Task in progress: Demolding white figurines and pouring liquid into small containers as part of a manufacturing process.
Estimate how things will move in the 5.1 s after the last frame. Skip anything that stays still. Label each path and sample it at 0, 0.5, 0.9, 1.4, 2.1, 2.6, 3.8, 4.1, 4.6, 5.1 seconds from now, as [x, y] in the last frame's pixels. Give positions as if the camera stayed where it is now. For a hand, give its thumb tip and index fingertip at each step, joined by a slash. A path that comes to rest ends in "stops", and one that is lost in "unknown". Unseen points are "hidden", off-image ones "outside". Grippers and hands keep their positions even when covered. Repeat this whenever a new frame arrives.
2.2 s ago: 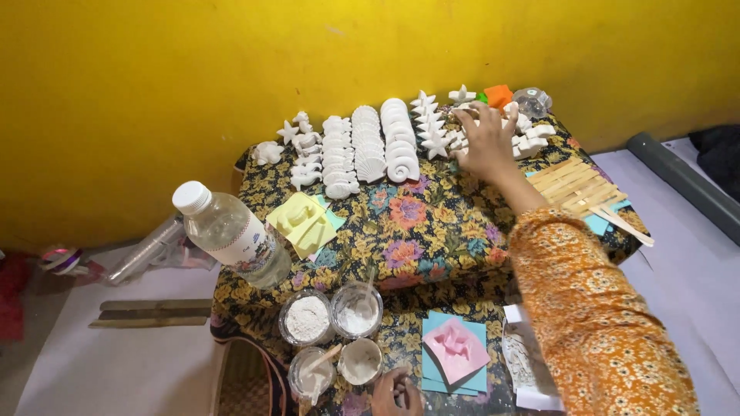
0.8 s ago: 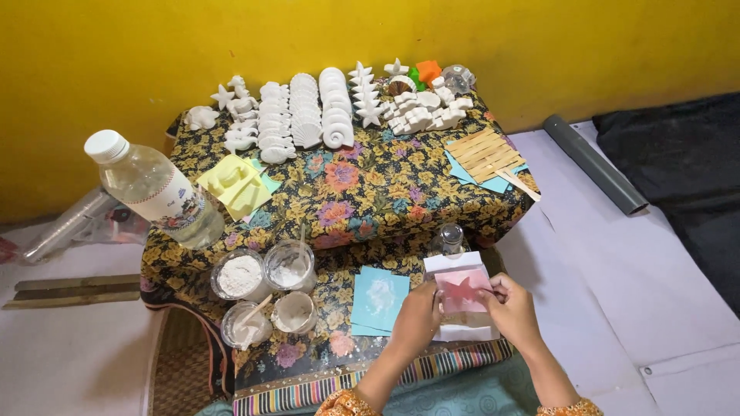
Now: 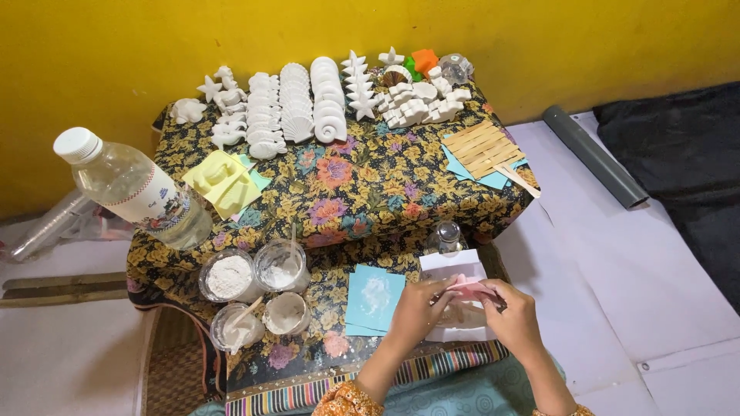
pink silicone star mold: [468, 285] [463, 283] [469, 293] [469, 297] [501, 261] [267, 165] [255, 177] stops
blue paper square with plaster smear: [375, 297] [375, 297] [375, 297] [375, 297] [375, 297] [375, 297] [379, 302] [374, 294] [443, 278] [461, 270]
blue paper square: [367, 315] [367, 315] [367, 315] [367, 315] [367, 315] [367, 315] [367, 315] [368, 318] [408, 305] [404, 303]
left hand: [452, 294]/[456, 278] [447, 295]/[446, 272] [443, 297]/[452, 296] [445, 292]/[448, 288] [450, 304]/[444, 305] [338, 340]/[338, 328] [358, 317]/[344, 330] [352, 307]/[345, 323] [430, 323]/[415, 284] [412, 340]/[409, 318]
right hand: [483, 300]/[480, 285] [498, 301]/[487, 283] [497, 276]/[478, 270] [492, 295]/[489, 286] [521, 262]/[522, 257] [278, 151]/[273, 149] [379, 294]/[378, 268] [372, 282]/[379, 271] [462, 266]/[458, 262] [487, 269]/[483, 261]

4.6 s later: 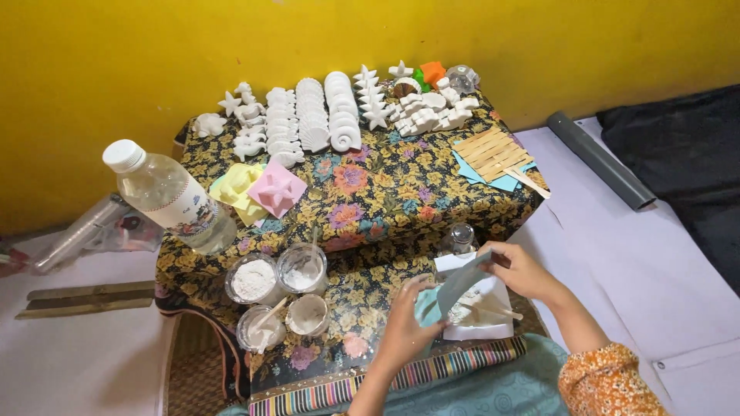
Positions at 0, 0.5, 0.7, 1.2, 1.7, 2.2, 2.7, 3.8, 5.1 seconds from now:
blue paper square with plaster smear: [462, 281] [479, 273] [494, 284] [517, 281] [560, 276] [512, 161] [494, 159] [506, 165] [506, 165]
blue paper square: [429, 307] [423, 306] [417, 293] [509, 274] [552, 270] [503, 162] [488, 164] [505, 170] [505, 170]
woven popsicle stick fan: [493, 153] [493, 153] [493, 153] [493, 153] [495, 155] [469, 130] [473, 123] [468, 156] [468, 156]
left hand: [451, 324]/[435, 287] [433, 343]/[429, 321] [397, 322]/[398, 297] [463, 243]/[470, 236] [539, 197]/[550, 181] [469, 163]/[485, 151] [463, 163]/[481, 156] [370, 350]/[370, 332] [382, 346]/[383, 340]
right hand: [480, 269]/[476, 265] [504, 272]/[500, 264] [511, 277]/[507, 271] [539, 276]/[545, 258] [585, 277]/[589, 265] [531, 150]/[540, 142] [507, 151]/[517, 141] [398, 351]/[398, 329] [401, 312]/[403, 309]

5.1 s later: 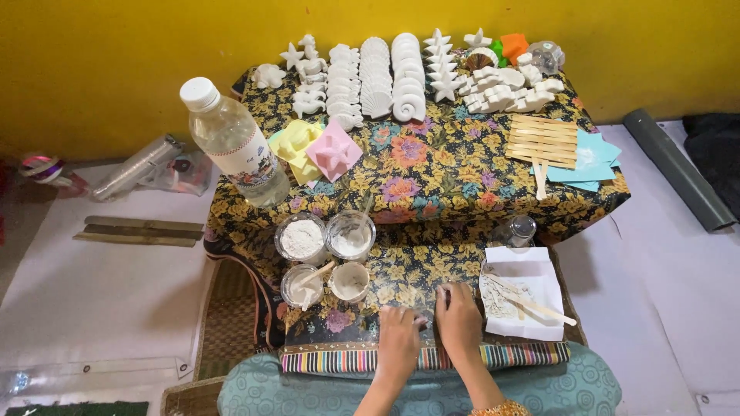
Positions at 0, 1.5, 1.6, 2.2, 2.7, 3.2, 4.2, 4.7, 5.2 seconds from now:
plaster-coated plastic mixing cup: [349, 281] [375, 291] [385, 289] [388, 296] [382, 297] [376, 299] stops
left hand: [419, 321]/[421, 315] [371, 311]/[357, 282] [384, 310]/[371, 278] [392, 318]/[378, 280] [386, 315]/[374, 295] [370, 312]/[373, 303] [369, 325]/[371, 304] [371, 319]/[363, 289] [364, 316]/[364, 294]
right hand: [441, 292]/[444, 289] [368, 312]/[381, 280] [375, 314]/[387, 278] [392, 315]/[392, 276] [393, 307]/[385, 285] [384, 304]/[388, 296] [385, 319]/[387, 304] [382, 320]/[371, 289] [384, 314]/[383, 295]

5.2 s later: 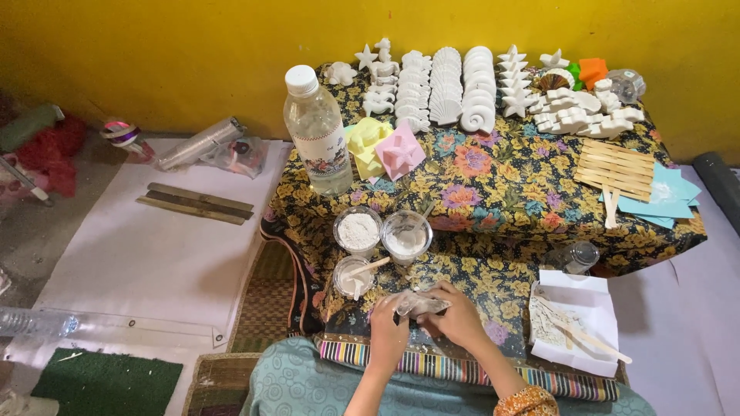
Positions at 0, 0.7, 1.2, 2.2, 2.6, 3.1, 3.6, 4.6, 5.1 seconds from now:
plaster-coated plastic mixing cup: [420, 305] [413, 299] [413, 302] [421, 292] [416, 281] stops
clear plastic spoon: [423, 217] [423, 217] [423, 217] [412, 222] [412, 230] [418, 234] [420, 234] [432, 228] [439, 231]
left hand: [406, 317]/[408, 294] [407, 315]/[409, 295] [410, 317]/[411, 290] [436, 306]/[406, 280] [431, 295]/[407, 266] [434, 291]/[398, 261] stops
right hand: [423, 318]/[424, 299] [432, 309]/[420, 291] [431, 311]/[419, 299] [409, 223]/[411, 224] [419, 239]/[413, 231] [424, 238]/[416, 227] [430, 228]/[425, 221] [456, 216]/[454, 210] [469, 219]/[467, 210]

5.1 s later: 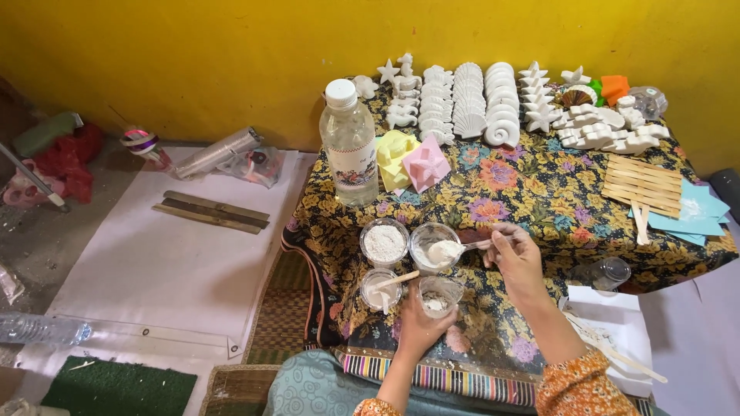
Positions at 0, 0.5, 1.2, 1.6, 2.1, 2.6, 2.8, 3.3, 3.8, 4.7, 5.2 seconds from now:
clear plastic spoon: [465, 247] [472, 289] [456, 311] [456, 307] [442, 254] [453, 243] [458, 248] [456, 305] [452, 247] [453, 248] [464, 272]
left hand: [458, 311]/[418, 280] [458, 317]/[429, 282] [456, 324]/[432, 285] [458, 321]/[430, 283] [460, 315]/[426, 276] [460, 313]/[422, 275] [457, 312]/[421, 272] [456, 313]/[419, 274] [458, 312]/[419, 273] [457, 311]/[418, 271] [453, 308]/[412, 270]
right hand: [496, 236]/[494, 227] [502, 277]/[497, 269] [476, 325]/[456, 323] [480, 321]/[463, 319] [452, 265]/[442, 259] [479, 235]/[470, 230] [498, 241]/[487, 237] [476, 313]/[461, 309] [473, 245]/[464, 242] [479, 236]/[466, 244] [506, 265]/[485, 274]

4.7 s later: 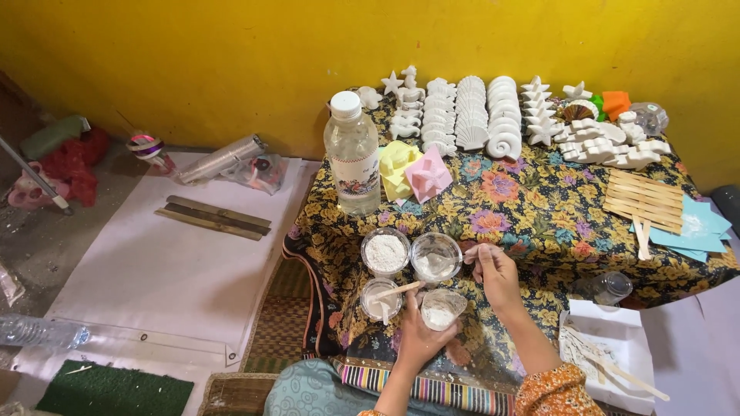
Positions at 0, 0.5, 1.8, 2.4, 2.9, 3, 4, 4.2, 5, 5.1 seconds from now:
clear plastic spoon: [456, 259] [467, 284] [464, 305] [456, 257] [455, 257] [456, 259] [457, 253] [453, 250] hidden hidden
left hand: [458, 323]/[420, 281] [455, 319]/[413, 280] [454, 320]/[413, 280] [459, 323]/[417, 280] [456, 321]/[416, 280] [455, 322]/[417, 280] [461, 325]/[443, 296] [463, 333]/[431, 296] [448, 327]/[421, 300] [449, 326]/[423, 301]
right hand: [482, 248]/[468, 255] [508, 278]/[487, 287] [489, 306]/[478, 306] [469, 260]/[458, 254] [475, 251]/[463, 254] [480, 252]/[466, 255] [485, 247]/[473, 244] [450, 249]/[461, 227] [335, 171]/[365, 117] [336, 168]/[365, 117]

